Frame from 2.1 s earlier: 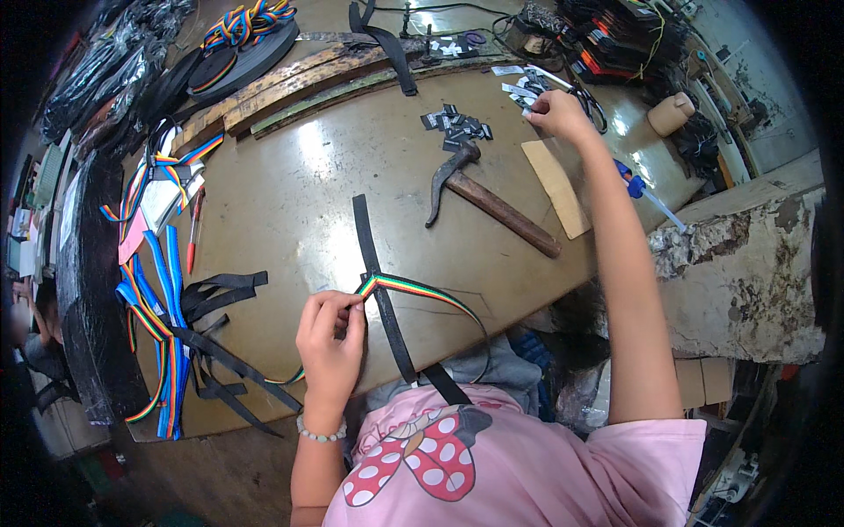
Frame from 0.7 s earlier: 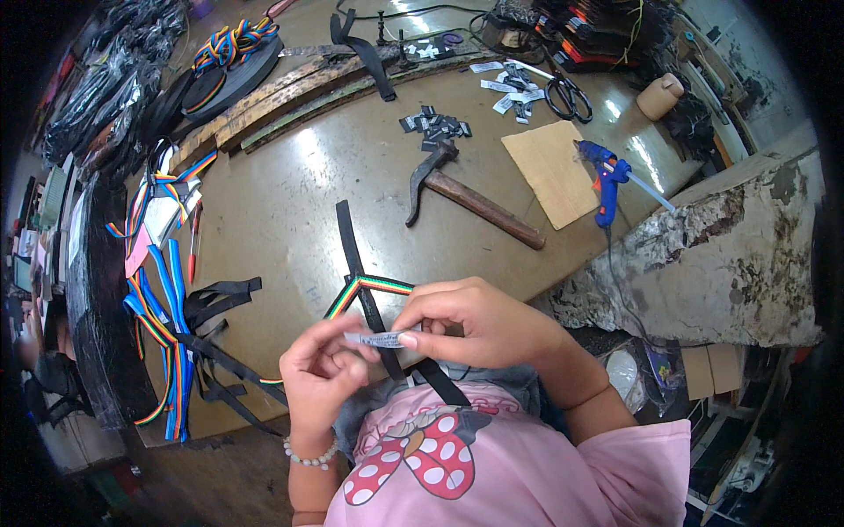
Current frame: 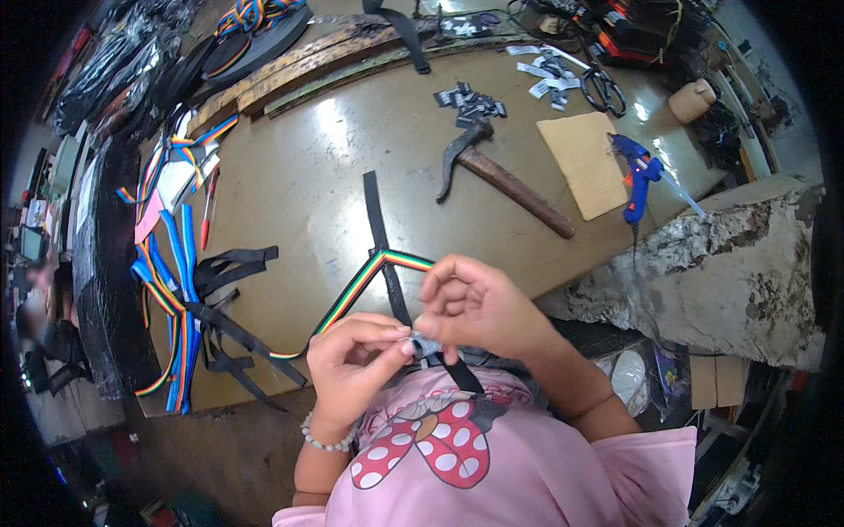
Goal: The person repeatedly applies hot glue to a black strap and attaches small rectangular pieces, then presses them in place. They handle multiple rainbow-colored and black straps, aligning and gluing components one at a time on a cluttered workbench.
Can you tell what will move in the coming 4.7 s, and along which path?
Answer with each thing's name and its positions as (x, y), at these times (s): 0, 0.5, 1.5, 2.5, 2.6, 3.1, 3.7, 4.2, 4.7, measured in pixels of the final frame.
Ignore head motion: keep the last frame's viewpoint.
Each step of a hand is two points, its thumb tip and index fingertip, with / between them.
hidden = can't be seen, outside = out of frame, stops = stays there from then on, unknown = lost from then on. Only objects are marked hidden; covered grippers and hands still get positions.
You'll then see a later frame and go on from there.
white printed label: (422, 345) (408, 332) (390, 309) (395, 319) (398, 321) (385, 269) (382, 262) (389, 257) (388, 258)
left hand: (411, 357)/(406, 333) (385, 333)/(381, 312) (392, 326)/(386, 317) (394, 331)/(392, 320) (393, 329)/(389, 316) (377, 281)/(369, 281) (378, 274)/(372, 264) (386, 273)/(379, 259) (388, 275)/(380, 261)
right hand: (419, 328)/(420, 308) (421, 341)/(414, 342) (403, 325)/(396, 309) (415, 322)/(401, 311) (415, 318)/(405, 310) (394, 266)/(399, 262) (387, 259)/(399, 253) (426, 306)/(432, 282) (436, 249)/(413, 243)

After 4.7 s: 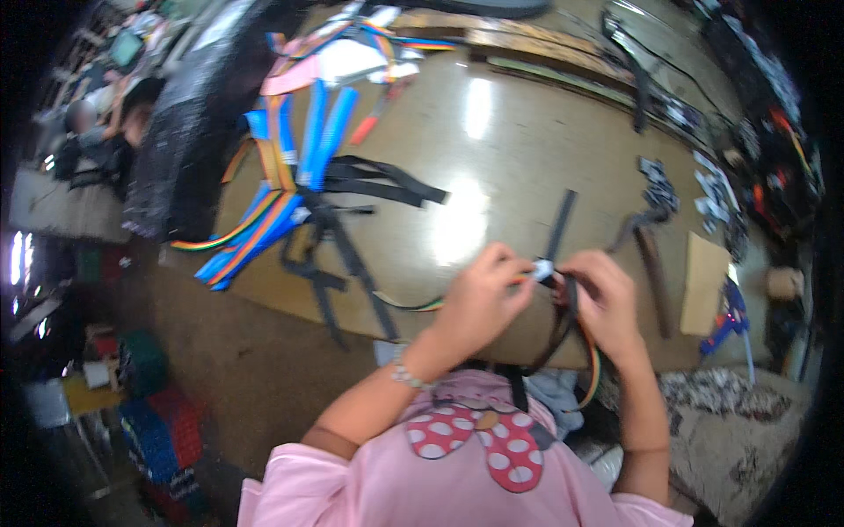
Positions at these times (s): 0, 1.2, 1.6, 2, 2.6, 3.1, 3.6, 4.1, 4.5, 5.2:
rainbow and black strap assembly: (549, 270) (547, 266) (547, 263) (554, 265) (545, 271) (546, 270) (465, 6) outside outside hidden
wooden-handled hammer: (650, 256) (650, 256) (650, 256) (650, 256) (631, 296) (611, 279) (649, 281) (640, 278) (644, 275) (655, 278)
black webbing strap: hidden hidden hidden hidden hidden hidden hidden (615, 94) (590, 99) (517, 236)
left hand: (527, 282)/(529, 266) (527, 284)/(531, 271) (526, 285)/(532, 272) (542, 275)/(541, 255) (503, 256)/(516, 219) (532, 277)/(526, 256) (433, 5)/(431, 1) (626, 107)/(600, 103) (609, 112)/(580, 125) (484, 349)/(490, 333)
right hand: (576, 285)/(565, 270) (559, 274)/(558, 262) (554, 259)/(552, 248) (560, 246)/(557, 241) (609, 301)/(620, 300) (616, 298)/(622, 302) (648, 294)/(662, 301) (638, 291)/(656, 301) (643, 284)/(671, 279) (524, 126)/(536, 125)

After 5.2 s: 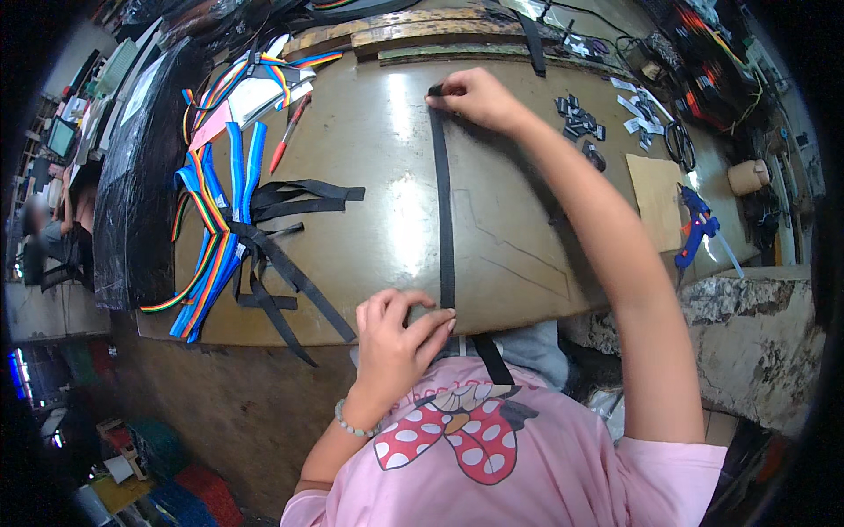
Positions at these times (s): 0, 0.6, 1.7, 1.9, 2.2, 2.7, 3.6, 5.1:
blue hot glue gun: (698, 220) (698, 220) (504, 199) (497, 187) (680, 153) (692, 217) stops
black webbing strap: (444, 211) (434, 205) (432, 195) (431, 196) stops
rainbow striped strap: (216, 233) (216, 233) (216, 233) (216, 233) (216, 233) (223, 235) (451, 195) (434, 221)
left hand: (445, 328)/(443, 310) (449, 342)/(446, 320) (452, 343)/(447, 321) (453, 346)/(450, 322) (456, 346)/(452, 311) (223, 251)/(210, 239) (436, 207)/(425, 196) (417, 233)/(421, 220)
right hand: (425, 106)/(437, 103) (692, 248)/(696, 265) (506, 218)/(522, 177) (502, 216)/(514, 174) (669, 171)/(677, 162) (681, 240)/(672, 260) (468, 209)/(465, 197) (674, 258)/(686, 270)

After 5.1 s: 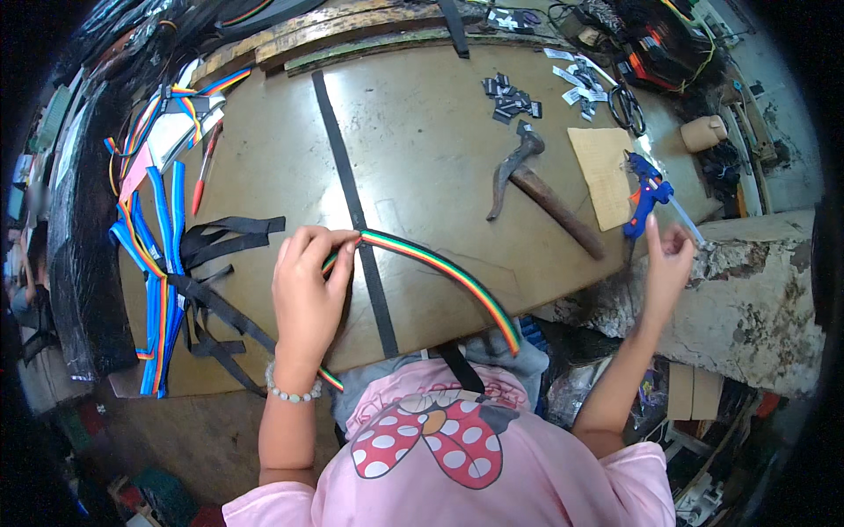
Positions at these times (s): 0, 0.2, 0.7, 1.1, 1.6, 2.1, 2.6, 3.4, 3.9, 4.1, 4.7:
blue hot glue gun: (649, 188) (643, 167) (411, 194) (421, 231) (659, 197) stops
black webbing strap: (356, 217) (356, 217) (356, 217) (356, 217) (356, 217) (356, 217) (356, 217) (356, 217) (394, 258) stops
rainbow striped strap: (363, 237) (366, 235) (369, 235) (370, 237) (370, 244) (376, 251) (384, 258) (397, 269) stops
small black label: hidden hidden hidden hidden hidden (504, 106) (373, 275) (384, 272) stops
left hand: (348, 252)/(349, 238) (353, 248)/(347, 241) (357, 248)/(349, 243) (357, 248)/(350, 242) (346, 276)/(339, 259) (335, 335)/(341, 296) (369, 295)/(358, 281) (382, 280)/(371, 261) (387, 280)/(383, 266) (388, 285)/(385, 269) (392, 292)/(389, 272)
right hand: (632, 229)/(647, 239) (631, 169)/(637, 170) (430, 217)/(441, 173) (438, 254)/(444, 204) (653, 198)/(663, 212) (508, 116)/(514, 110) (387, 286)/(384, 284) (421, 288)/(419, 276) (444, 346)/(419, 330) (436, 347)/(413, 330) (436, 295)/(415, 280)

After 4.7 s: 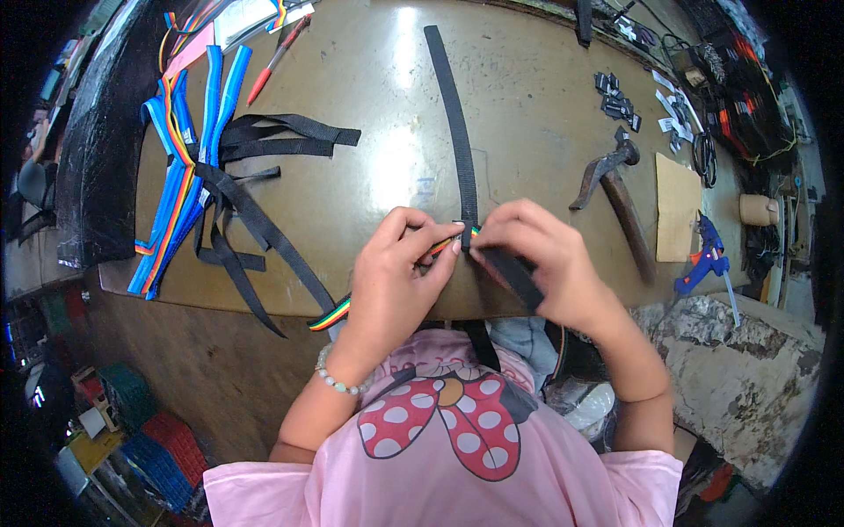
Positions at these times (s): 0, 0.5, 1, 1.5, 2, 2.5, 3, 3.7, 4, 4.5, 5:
wooden-handled hammer: (622, 206) (622, 206) (622, 206) (622, 206) (622, 206) (622, 206) (622, 206) (556, 221) (531, 239) (644, 216) (644, 216)
black webbing strap: (470, 211) (467, 215) (466, 204) (468, 191) (475, 207) (473, 207) (471, 208) (477, 191) (477, 191) (546, 200) (537, 186)
rainbow striped strap: (468, 232) (469, 232) (459, 237) (476, 233) (465, 235) (464, 231) (463, 232) (474, 220) (466, 218) (542, 229) (517, 211)
small black label: (458, 228) (457, 235) (458, 233) (459, 232) (459, 230) (460, 233) (461, 227) (462, 218) (462, 218) (521, 231) hidden
left hand: (452, 249)/(456, 227) (449, 250)/(453, 225) (451, 252)/(453, 230) (463, 243)/(462, 217) (451, 246)/(457, 216) (444, 248)/(449, 224) (448, 250)/(455, 221) (429, 238)/(426, 225) (440, 247)/(437, 228) (492, 257)/(477, 257) (501, 224)/(491, 208)
right hand: (498, 266)/(486, 244) (495, 273)/(479, 253) (493, 225)/(480, 208) (475, 204)/(482, 193) (496, 278)/(478, 239) (497, 277)/(477, 231) (491, 276)/(478, 226) (547, 247)/(566, 249) (543, 262)/(567, 259) (595, 225)/(577, 208) (520, 207)/(511, 211)

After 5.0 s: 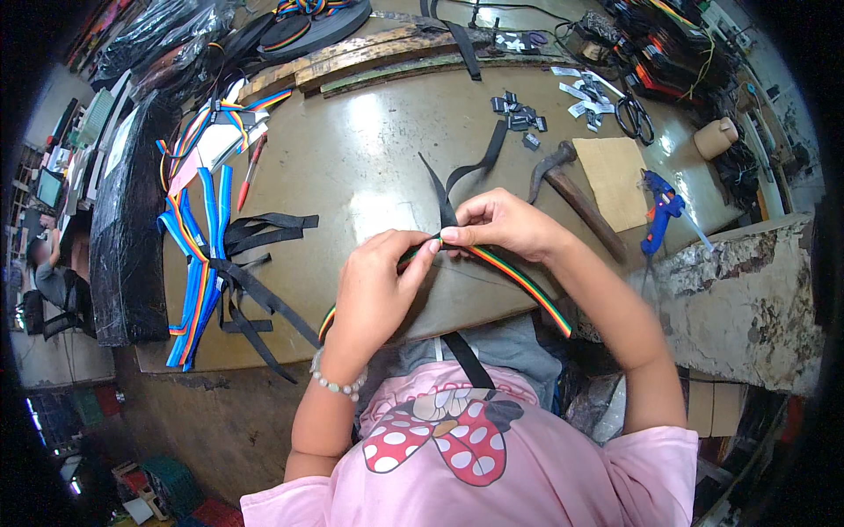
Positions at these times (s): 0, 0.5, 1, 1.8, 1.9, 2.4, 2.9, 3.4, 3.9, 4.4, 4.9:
blue hot glue gun: (662, 203) (662, 203) (662, 203) (662, 203) (662, 203) (629, 163) (463, 196) (464, 248) (660, 191) (653, 187) (653, 187)
black webbing strap: (448, 213) (434, 242) (435, 260) (431, 259) stops
rainbow striped strap: (443, 238) (426, 238) (432, 228) (437, 231) (436, 232) (430, 233) (430, 233) (429, 232) (429, 234) (428, 234) (427, 228)
white printed label: hidden hidden hidden hidden hidden hidden hidden hidden hidden (574, 92) (418, 243)
left hand: (429, 252)/(421, 243) (415, 241)/(408, 230) (416, 241)/(423, 223) (418, 247)/(429, 227) (419, 249)/(429, 227) (410, 255)/(411, 225) (414, 251)/(407, 218) (412, 253)/(406, 218) (403, 252)/(407, 228) (404, 249)/(407, 231) (408, 259)/(411, 241)
right hand: (444, 235)/(445, 241) (440, 228)/(415, 188) (444, 264)/(435, 242) (465, 340)/(453, 325) (531, 309)/(532, 308) (628, 180)/(633, 166) (478, 211)/(495, 175) (488, 269)/(503, 227) (670, 212)/(682, 229) (574, 107)/(580, 103) (443, 240)/(431, 230)

